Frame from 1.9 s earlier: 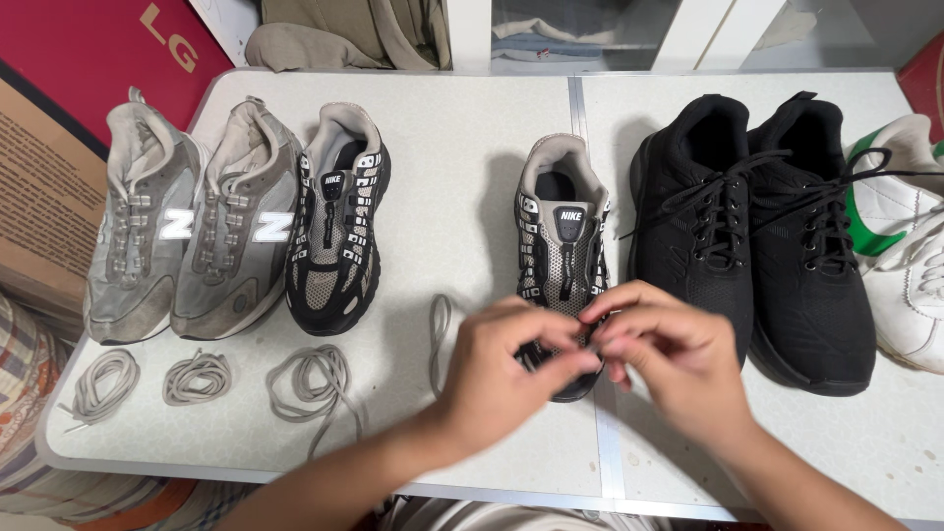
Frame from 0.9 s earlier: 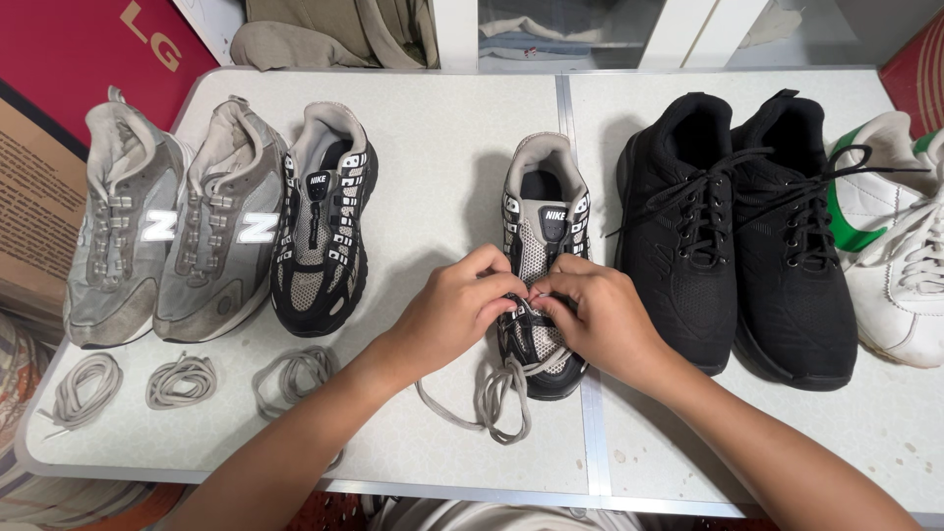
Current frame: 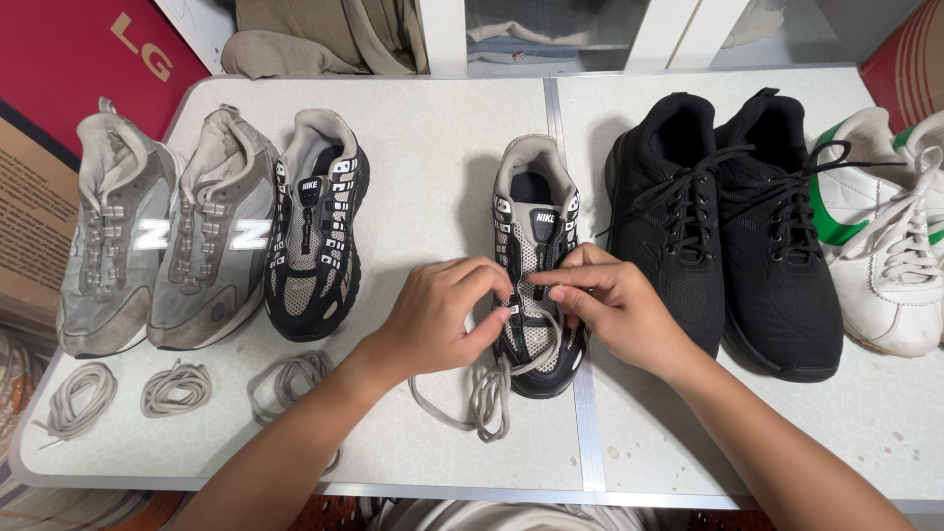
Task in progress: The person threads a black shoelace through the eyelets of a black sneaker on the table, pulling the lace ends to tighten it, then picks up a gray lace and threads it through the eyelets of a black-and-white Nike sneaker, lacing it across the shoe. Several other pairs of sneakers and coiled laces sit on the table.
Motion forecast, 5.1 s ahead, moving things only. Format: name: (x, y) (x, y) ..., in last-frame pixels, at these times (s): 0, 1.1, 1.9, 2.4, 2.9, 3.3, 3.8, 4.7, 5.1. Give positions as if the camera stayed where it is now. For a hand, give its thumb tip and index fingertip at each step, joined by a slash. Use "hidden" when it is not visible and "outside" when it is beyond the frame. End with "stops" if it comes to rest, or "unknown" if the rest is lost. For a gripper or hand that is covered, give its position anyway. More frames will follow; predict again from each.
left hand: (507, 311)/(499, 295) (544, 299)/(544, 291) (554, 305)/(557, 301) (547, 308)/(552, 304) (552, 310)/(555, 305) (553, 308)/(548, 299) (508, 313)/(500, 299) (524, 290)/(508, 287) (536, 295)/(543, 288)
right hand: (554, 296)/(534, 281) (582, 312)/(540, 254) (578, 309)/(546, 249) (574, 306)/(556, 277) (572, 308)/(565, 287) (572, 312)/(572, 296) (575, 318)/(570, 297) (567, 295)/(576, 289) (550, 308)/(547, 298)

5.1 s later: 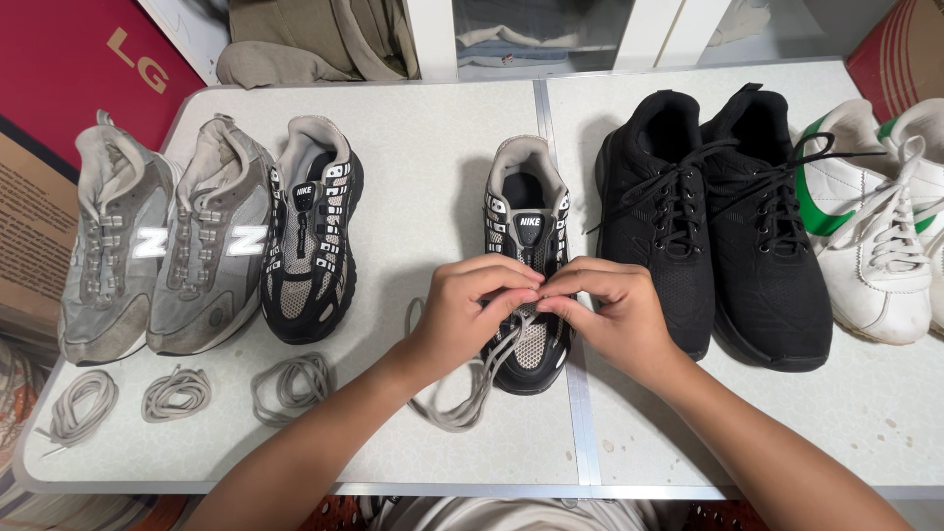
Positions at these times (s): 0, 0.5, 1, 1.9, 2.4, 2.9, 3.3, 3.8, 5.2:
gray shoelace: (481, 376) (483, 376) (480, 379) (477, 375) (600, 260) (691, 300) (695, 410) (577, 415) (493, 370)
left hand: (530, 292)/(536, 286) (529, 293)/(540, 282) (521, 296)/(529, 280) (504, 273)/(550, 255) (505, 279)/(555, 276) (519, 283)/(551, 274) (515, 251)/(530, 233) (520, 312)/(522, 297) (485, 295)/(522, 274)
right hand: (544, 306)/(541, 296) (544, 294)/(552, 276) (539, 289)/(550, 275) (544, 294)/(572, 273) (785, 81)/outside (774, 50)/outside (743, 154)/(857, 89) (547, 320)/(575, 289) (544, 291)/(546, 285)

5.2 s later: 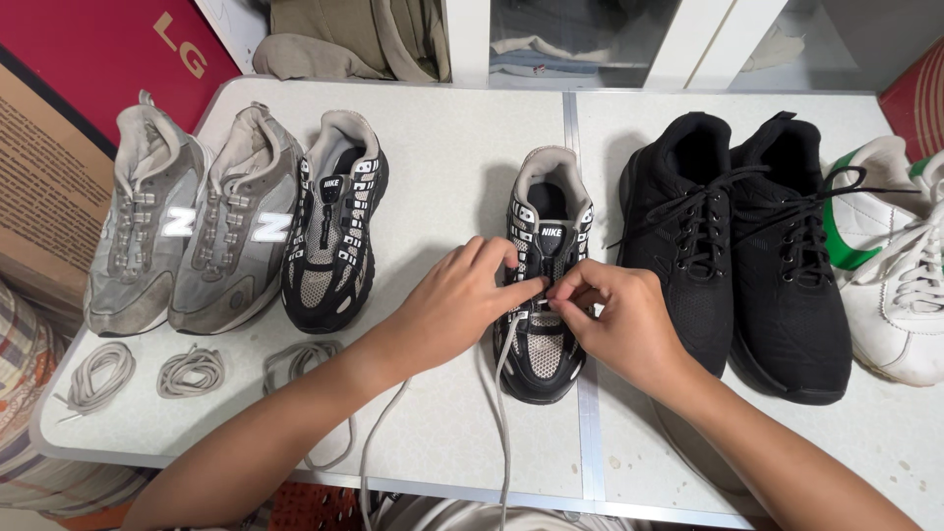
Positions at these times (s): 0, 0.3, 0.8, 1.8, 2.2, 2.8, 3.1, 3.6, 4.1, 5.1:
gray shoelace: (501, 376) (500, 367) (499, 364) (499, 362) (501, 332) (483, 300) (474, 283) (428, 308) (448, 306) (435, 306)
left hand: (499, 301)/(537, 283) (511, 300)/(532, 288) (515, 308)/(522, 281) (516, 303)/(514, 293) (466, 225)/(475, 232) unknown
right hand: (558, 302)/(561, 296) (550, 303)/(556, 294) (542, 293)/(565, 287) (537, 288)/(549, 281) (544, 274)/(513, 245) (561, 279)/(518, 252) (557, 282)/(517, 250) (489, 351)/(476, 340) (469, 361)/(464, 352) (571, 311)/(555, 276)

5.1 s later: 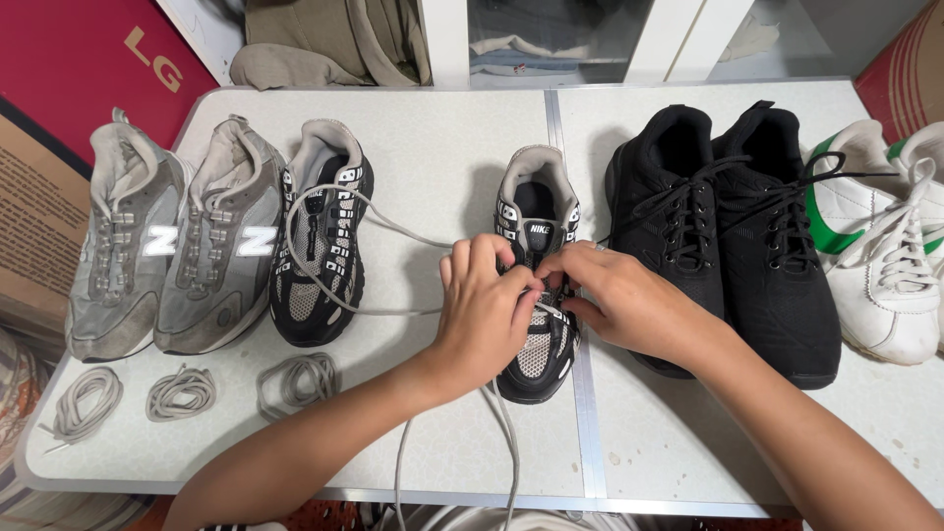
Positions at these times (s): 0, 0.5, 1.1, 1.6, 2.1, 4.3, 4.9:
gray shoelace: (428, 311) (436, 305) (437, 306) (438, 309) (433, 311) (544, 301) (519, 304)
left hand: (536, 296)/(534, 289) (544, 297)/(542, 296) (549, 301)/(542, 300) (544, 299)/(544, 298) (545, 299)/(538, 301) (501, 275)/(540, 253) (536, 232)/(520, 212)
right hand: (564, 309)/(546, 275) (562, 311)/(560, 280) (565, 307)/(572, 292) (563, 304)/(564, 291) (561, 303)/(562, 282) (864, 323)/(867, 306) (557, 291)/(557, 277)

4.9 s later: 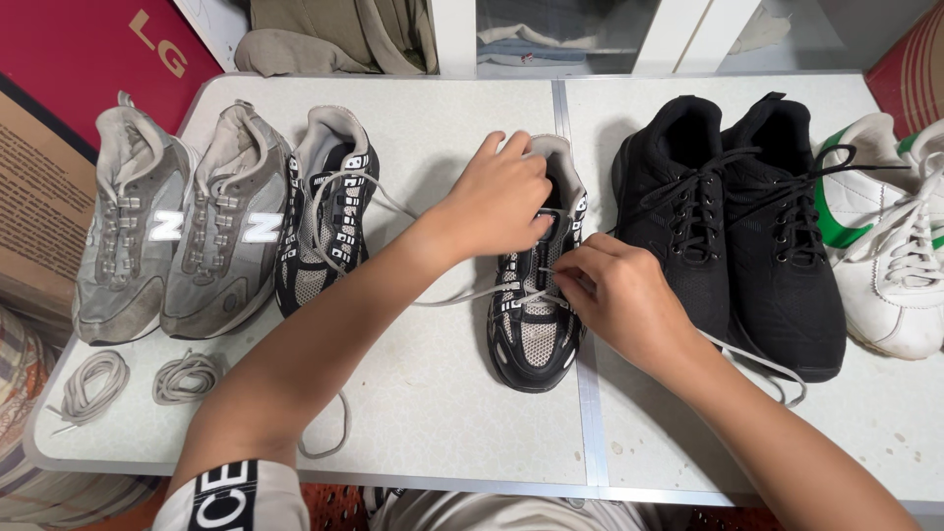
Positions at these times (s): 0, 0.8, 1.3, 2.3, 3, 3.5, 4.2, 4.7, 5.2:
left hand: (541, 223)/(525, 203) (556, 198)/(543, 203) (557, 201)/(544, 201) (556, 199)/(546, 200) (563, 201)/(550, 202) (568, 203)/(551, 197) (570, 204)/(555, 197) (567, 204)/(556, 198) (520, 270)/(526, 260)
right hand: (562, 282)/(562, 268) (573, 281)/(577, 276) (569, 276)/(569, 266) (566, 265)/(566, 260) (556, 275)/(554, 261) (559, 280)/(558, 273) (536, 282)/(558, 283) (531, 276)/(553, 264) (551, 251)/(549, 233)

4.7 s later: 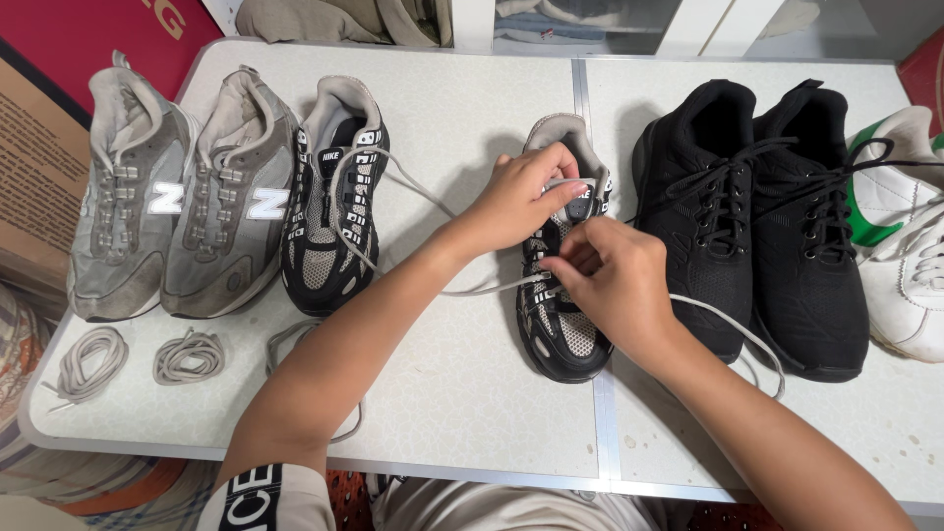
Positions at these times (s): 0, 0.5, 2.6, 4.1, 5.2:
gray shoelace: (531, 279) (536, 279) (510, 238) (476, 272) (449, 262)
left hand: (582, 191)/(570, 183) (532, 257)/(540, 247) outside (468, 281)/(446, 271) (547, 266)/(546, 267)
right hand: (544, 264)/(567, 252) (566, 239)/(565, 221) (561, 184)/(534, 182) (515, 315)/(508, 315) (556, 194)/(550, 170)

